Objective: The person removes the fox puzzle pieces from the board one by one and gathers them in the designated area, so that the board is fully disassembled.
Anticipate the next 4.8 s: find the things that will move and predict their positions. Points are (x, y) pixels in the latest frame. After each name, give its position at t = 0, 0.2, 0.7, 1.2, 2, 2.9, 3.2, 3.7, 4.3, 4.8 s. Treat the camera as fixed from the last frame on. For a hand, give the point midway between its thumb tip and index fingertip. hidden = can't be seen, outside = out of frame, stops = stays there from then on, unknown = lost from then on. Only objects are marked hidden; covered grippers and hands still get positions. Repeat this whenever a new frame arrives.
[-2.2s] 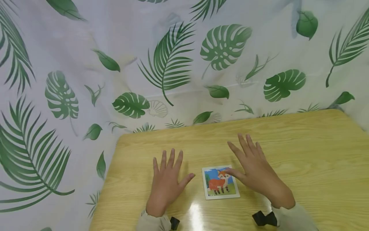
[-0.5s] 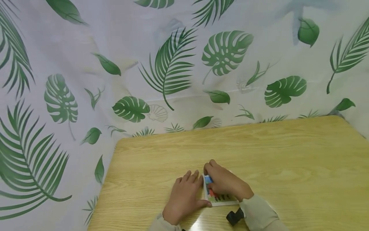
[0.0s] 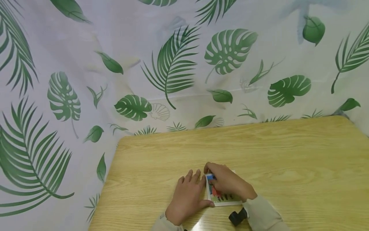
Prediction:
white-framed fox puzzle board: (223, 191) (224, 191) (223, 190) (219, 188) (215, 189) stops
blue and green corner puzzle piece: (211, 178) (212, 174) (239, 164) (245, 164) (246, 167) stops
blue sky puzzle piece with fox ear: (217, 179) (217, 179) (217, 179) (217, 179) (217, 179) (217, 179) (208, 179) stops
left hand: (214, 184) (214, 184) (216, 186) (214, 186) (210, 186) (206, 184) stops
right hand: (210, 172) (212, 170) (236, 157) (243, 158) (244, 160) (215, 166) (210, 172) stops

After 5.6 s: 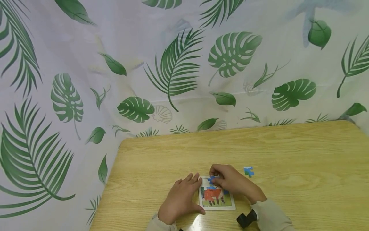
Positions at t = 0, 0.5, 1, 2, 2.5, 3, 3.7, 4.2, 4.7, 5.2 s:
white-framed fox puzzle board: (217, 194) (218, 194) (215, 194) (215, 195) (208, 190) (210, 184) stops
blue sky puzzle piece with fox ear: (213, 180) (213, 178) (229, 169) (259, 166) (261, 168) stops
fox face corner puzzle piece: (220, 181) (220, 181) (220, 181) (220, 181) (220, 181) (220, 181) (216, 171) (213, 173) (210, 173) (209, 172)
left hand: (208, 189) (215, 189) (216, 188) (218, 194) (210, 192) (213, 186) stops
right hand: (215, 174) (216, 170) (231, 162) (259, 160) (261, 162) (256, 159) (215, 169) (214, 168) (212, 170) (213, 171)

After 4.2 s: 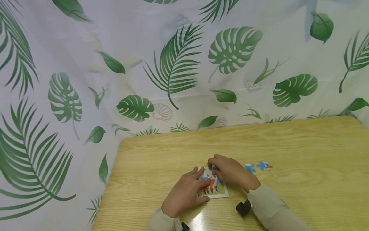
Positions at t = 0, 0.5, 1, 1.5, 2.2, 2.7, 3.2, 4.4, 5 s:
white-framed fox puzzle board: (211, 184) (211, 183) (211, 183) (212, 183) (211, 182) (212, 180) (212, 181) (219, 181) (220, 179)
fox face corner puzzle piece: (215, 172) (213, 172) (213, 171) (216, 169) (241, 162) (272, 158) (280, 160) (279, 162) (281, 164)
left hand: (214, 184) (214, 183) (214, 183) (214, 183) (215, 183) (211, 179) (202, 179) (210, 179) (211, 178)
right hand: (215, 166) (214, 168) (215, 169) (214, 166) (237, 158) (265, 154) (273, 158) (272, 158) (231, 159)

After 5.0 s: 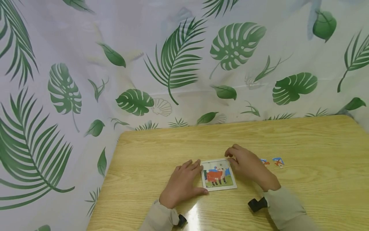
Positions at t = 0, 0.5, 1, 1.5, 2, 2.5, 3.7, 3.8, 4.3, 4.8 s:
dark green and orange puzzle piece: (209, 176) (209, 176) (209, 175) (209, 174) (212, 174) (219, 173) (256, 174) (254, 176) stops
right hand: (229, 155) (212, 166) (215, 168) (216, 167) (216, 167) (223, 165) (257, 166) (256, 168) (252, 171) (252, 172)

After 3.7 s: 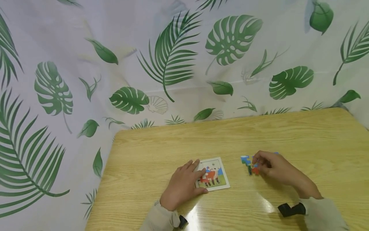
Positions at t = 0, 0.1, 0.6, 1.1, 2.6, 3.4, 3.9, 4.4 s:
right hand: (255, 162) (254, 164) (250, 167) (250, 168) (211, 166) (211, 166) (210, 167) (209, 164)

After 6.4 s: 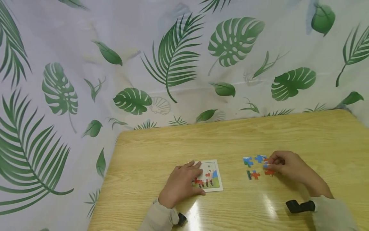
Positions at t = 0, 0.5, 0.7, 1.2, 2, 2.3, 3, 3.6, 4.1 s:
right hand: (266, 162) (263, 164) (263, 164) (264, 165) (238, 162) (217, 165) (211, 171) stops

